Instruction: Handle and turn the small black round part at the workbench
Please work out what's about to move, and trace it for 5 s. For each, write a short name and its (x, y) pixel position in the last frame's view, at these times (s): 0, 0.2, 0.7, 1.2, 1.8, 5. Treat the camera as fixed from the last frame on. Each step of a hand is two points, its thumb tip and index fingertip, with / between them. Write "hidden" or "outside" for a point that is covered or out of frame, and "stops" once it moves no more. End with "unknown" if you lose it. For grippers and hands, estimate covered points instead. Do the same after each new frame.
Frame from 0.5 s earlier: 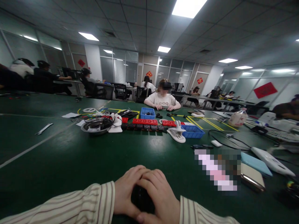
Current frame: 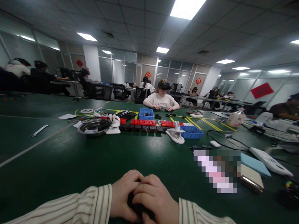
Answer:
black round cap with center hole: (139, 207) (141, 205) (141, 209) (141, 203) (140, 215) (144, 204)
black round housing: (133, 203) (135, 207) (133, 204) (135, 209) (133, 210) (139, 210)
left hand: outside/(146, 200) outside/(151, 183) outside/(143, 204) outside/(147, 194) outside/(150, 190) outside/(151, 183)
right hand: (139, 215)/(132, 206) outside/(132, 196) (138, 214)/(135, 207) (133, 222)/(138, 195) outside/(130, 207) unknown

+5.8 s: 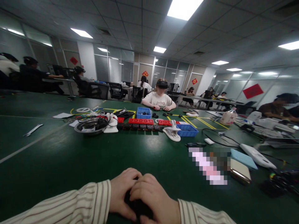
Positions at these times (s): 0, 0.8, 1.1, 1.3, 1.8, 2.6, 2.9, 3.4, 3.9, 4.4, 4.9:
black round cap with center hole: (139, 206) (140, 199) (140, 197) (140, 196) (137, 180) (135, 155) (138, 152) (137, 156) (138, 156) (135, 158) (139, 155)
black round housing: (131, 201) (130, 200) (134, 202) (133, 200) (131, 181) (133, 157) (134, 156) (132, 157) stops
left hand: outside/(145, 194) (131, 218)/(145, 193) outside/(143, 187) (141, 214)/(138, 193) (133, 196)/(141, 174) (138, 164)/(138, 153) (140, 165)/(138, 149) (137, 164)/(138, 154) (140, 165)/(134, 155) (138, 166)/(137, 154) (139, 164)/(135, 157)
right hand: (140, 220)/(132, 204) (139, 213)/(131, 211) (135, 221)/(136, 188) (131, 208)/(139, 192) (139, 187)/(132, 177) (136, 154)/(133, 149) (135, 152)/(138, 146) (138, 156)/(134, 154) (134, 154)/(139, 149) (137, 158)/(133, 154) (134, 155)/(139, 151)

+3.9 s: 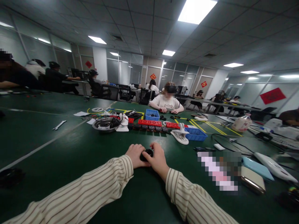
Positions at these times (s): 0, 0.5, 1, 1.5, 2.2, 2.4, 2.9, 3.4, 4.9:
right hand: (145, 151)/(149, 147) (148, 156)/(145, 151) (145, 152)/(149, 149) (148, 153)/(146, 147) (150, 158)/(145, 157) (149, 156)/(146, 151) (147, 153)/(147, 152) (146, 153)/(149, 147) (148, 153)/(148, 149)

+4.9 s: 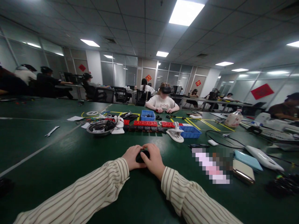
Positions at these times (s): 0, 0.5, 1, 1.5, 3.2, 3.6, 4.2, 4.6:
black round cap with center hole: (144, 154) (144, 154) (145, 153) (148, 149) (155, 150) (155, 150) (182, 203) hidden
black round housing: (140, 158) (138, 158) (140, 158) (141, 158) outside outside stops
left hand: (145, 166)/(144, 151) (144, 164)/(143, 155) (145, 165)/(145, 152) (145, 164)/(143, 155) (141, 150)/(142, 144) stops
right hand: (143, 154)/(142, 150) (142, 155)/(142, 153) (141, 153)/(144, 148) (145, 149)/(146, 144) (293, 198)/outside (192, 169)/(191, 163) (178, 212)/(173, 194) unknown

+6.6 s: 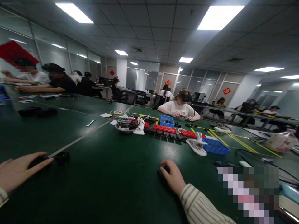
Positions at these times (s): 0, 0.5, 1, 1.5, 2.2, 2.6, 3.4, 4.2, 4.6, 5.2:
black round cap with center hole: (164, 169) (161, 168) (172, 161) (170, 159) (171, 161) (170, 164) (170, 164) (170, 163) (169, 165) (167, 166)
right hand: (162, 167)/(161, 165) (160, 166)/(159, 166) (168, 160)/(170, 154) (169, 160)/(169, 155) (169, 159)/(171, 154) (172, 164)/(168, 163) (168, 163)/(166, 162) (170, 161)/(168, 160) (169, 163)/(165, 158) (171, 168)/(166, 168)

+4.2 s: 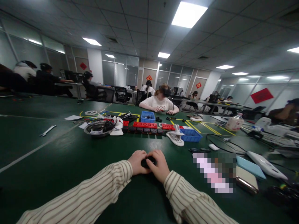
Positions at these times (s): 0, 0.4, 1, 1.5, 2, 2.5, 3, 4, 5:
left hand: (150, 171)/(149, 161) (149, 175)/(151, 158) (149, 174)/(149, 164) (151, 176)/(149, 160) (147, 176)/(149, 160) (150, 174)/(148, 162) (149, 176)/(150, 155) (151, 176)/(148, 160) (151, 176)/(147, 161)
right hand: (149, 160)/(147, 159) (148, 163)/(143, 158) (149, 167)/(145, 168) (145, 161)/(149, 158) (148, 168)/(143, 165) (145, 161)/(147, 159) (146, 164)/(145, 156) (146, 162)/(149, 158) (145, 162)/(149, 159)

